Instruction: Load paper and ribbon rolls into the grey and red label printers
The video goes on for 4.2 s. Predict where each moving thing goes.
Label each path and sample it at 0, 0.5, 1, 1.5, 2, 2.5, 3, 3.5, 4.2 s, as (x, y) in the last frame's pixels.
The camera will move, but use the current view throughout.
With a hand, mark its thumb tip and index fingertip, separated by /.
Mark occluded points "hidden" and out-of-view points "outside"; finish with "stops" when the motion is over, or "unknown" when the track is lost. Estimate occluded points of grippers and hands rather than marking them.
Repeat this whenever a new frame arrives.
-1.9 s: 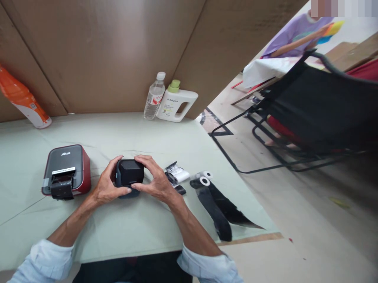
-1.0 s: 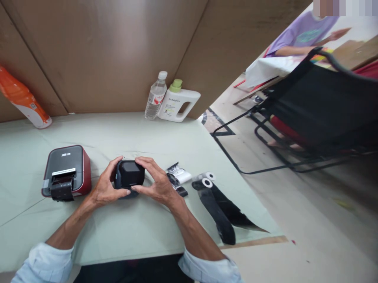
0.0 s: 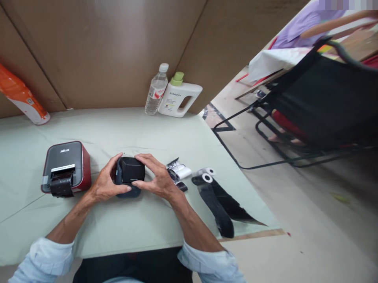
grey label printer with black lid: (129, 176) (130, 177) (130, 177) (129, 176) (129, 175) (129, 172) (128, 171) (126, 175) (121, 178)
left hand: (130, 188)/(123, 154) (130, 189)/(124, 155) (132, 190)/(125, 156) (131, 189)/(124, 155) (130, 188)/(122, 154) (129, 180)/(120, 147) (125, 173)/(126, 153) (120, 162)/(119, 152) (111, 151)/(112, 158)
right hand: (132, 182)/(132, 158) (134, 180)/(133, 159) (136, 180)/(134, 160) (134, 183)/(133, 159) (133, 183)/(135, 151) (133, 174)/(128, 160) (129, 176)/(126, 160) (129, 177)/(124, 165) (126, 188)/(121, 167)

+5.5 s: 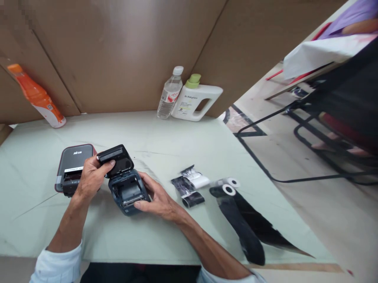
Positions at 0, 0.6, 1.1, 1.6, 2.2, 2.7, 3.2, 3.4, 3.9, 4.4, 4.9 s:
grey label printer with black lid: (125, 184) (125, 185) (125, 185) (125, 188) (124, 192) (124, 192) (127, 193) (129, 193) (135, 194) stops
left hand: (117, 161)/(116, 161) (116, 162)/(115, 164) (116, 163)/(114, 164) (116, 166)/(114, 166) (113, 166)/(110, 173) (115, 166)/(113, 171) (112, 163)/(118, 169) (112, 169)/(121, 160) (114, 181)/(125, 155) (115, 191)/(120, 151) (115, 196)/(120, 151)
right hand: (133, 205)/(127, 174) (135, 208)/(127, 175) (135, 208)/(127, 175) (136, 211)/(125, 178) (137, 211)/(124, 181) (136, 211)/(124, 180) (142, 204)/(126, 185) (143, 201)/(128, 186) (146, 196)/(133, 187) (146, 197)/(131, 183) (147, 199)/(130, 181)

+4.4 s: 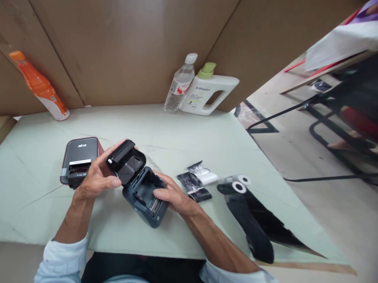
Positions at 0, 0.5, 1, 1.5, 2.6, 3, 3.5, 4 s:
left hand: (123, 184)/(126, 143) (122, 189)/(127, 143) (122, 193)/(126, 144) (121, 197)/(126, 144) (122, 189)/(128, 146) (123, 183)/(129, 149) (124, 158)/(124, 150) (124, 162)/(130, 148)
right hand: (153, 192)/(136, 177) (154, 193)/(136, 175) (152, 193)/(136, 177) (153, 193)/(136, 178) (150, 189)/(136, 176) (149, 188)/(136, 175) (145, 188)/(135, 172) (142, 183)/(136, 170)

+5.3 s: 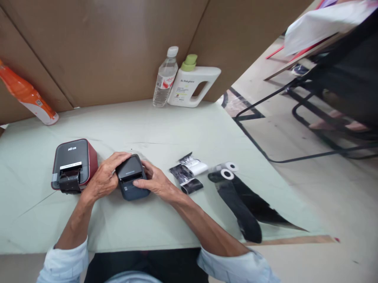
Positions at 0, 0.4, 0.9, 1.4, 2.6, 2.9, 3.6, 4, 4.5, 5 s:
left hand: (115, 172)/(135, 156) (114, 176)/(135, 156) (130, 180)/(132, 159) (129, 175)/(134, 158) (127, 167)/(127, 155) (128, 166)/(127, 155) (128, 174)/(129, 157) (129, 174)/(128, 157) (127, 176)/(129, 158) (121, 170)/(127, 159)
right hand: (132, 182)/(130, 160) (131, 182)/(130, 159) (134, 183)/(135, 162) (134, 195)/(138, 164) (139, 188)/(139, 166) (140, 190)/(141, 168) (173, 205)/(172, 190) (166, 202)/(166, 183) (137, 189)/(138, 166) (140, 189)/(140, 168)

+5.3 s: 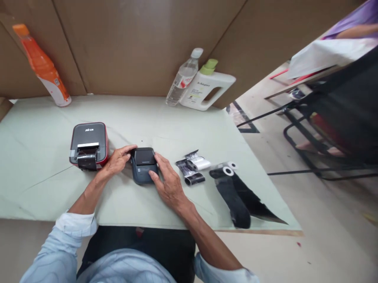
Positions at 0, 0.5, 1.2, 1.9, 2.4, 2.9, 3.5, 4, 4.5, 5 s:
grey label printer with black lid: (144, 165) (143, 166) (144, 166) (143, 166) (144, 166) (144, 165) (154, 168) (154, 169) (150, 167) (152, 165)
left hand: (134, 156)/(139, 147) (141, 162)/(142, 148) (141, 164)/(141, 149) (142, 166)/(139, 148) (142, 162)/(139, 150) (144, 168)/(140, 149) (152, 174)/(145, 145) (154, 173)/(150, 150) (149, 161)/(149, 151) (149, 159)/(151, 149)
right hand: (151, 171)/(152, 154) (144, 177)/(153, 155) (143, 177)/(152, 155) (143, 178)/(152, 154) (143, 178)/(153, 154) (144, 178)/(154, 154) (161, 175)/(164, 159) (159, 176)/(165, 158) (147, 178)/(161, 154) (148, 174)/(161, 152)

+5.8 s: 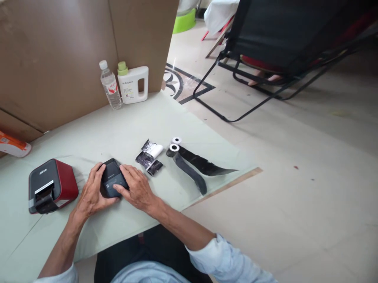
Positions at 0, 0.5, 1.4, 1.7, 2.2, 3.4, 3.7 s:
grey label printer with black lid: (112, 178) (108, 171) stops
white roll with dark grey strip: (173, 149) (173, 149) (173, 149) (173, 149) hidden (128, 199) (125, 204)
left hand: (115, 196)/(107, 164) (111, 187)/(101, 158) (110, 185)/(96, 155) (113, 182)/(101, 154) (113, 180)/(108, 165) (109, 183)/(98, 159) (113, 185)/(97, 159)
right hand: (114, 185)/(118, 167) (138, 171)/(136, 158) (151, 178)/(142, 169) (153, 173)/(143, 166) (151, 156)/(152, 150) (129, 197)/(123, 192) (124, 203)/(117, 181)

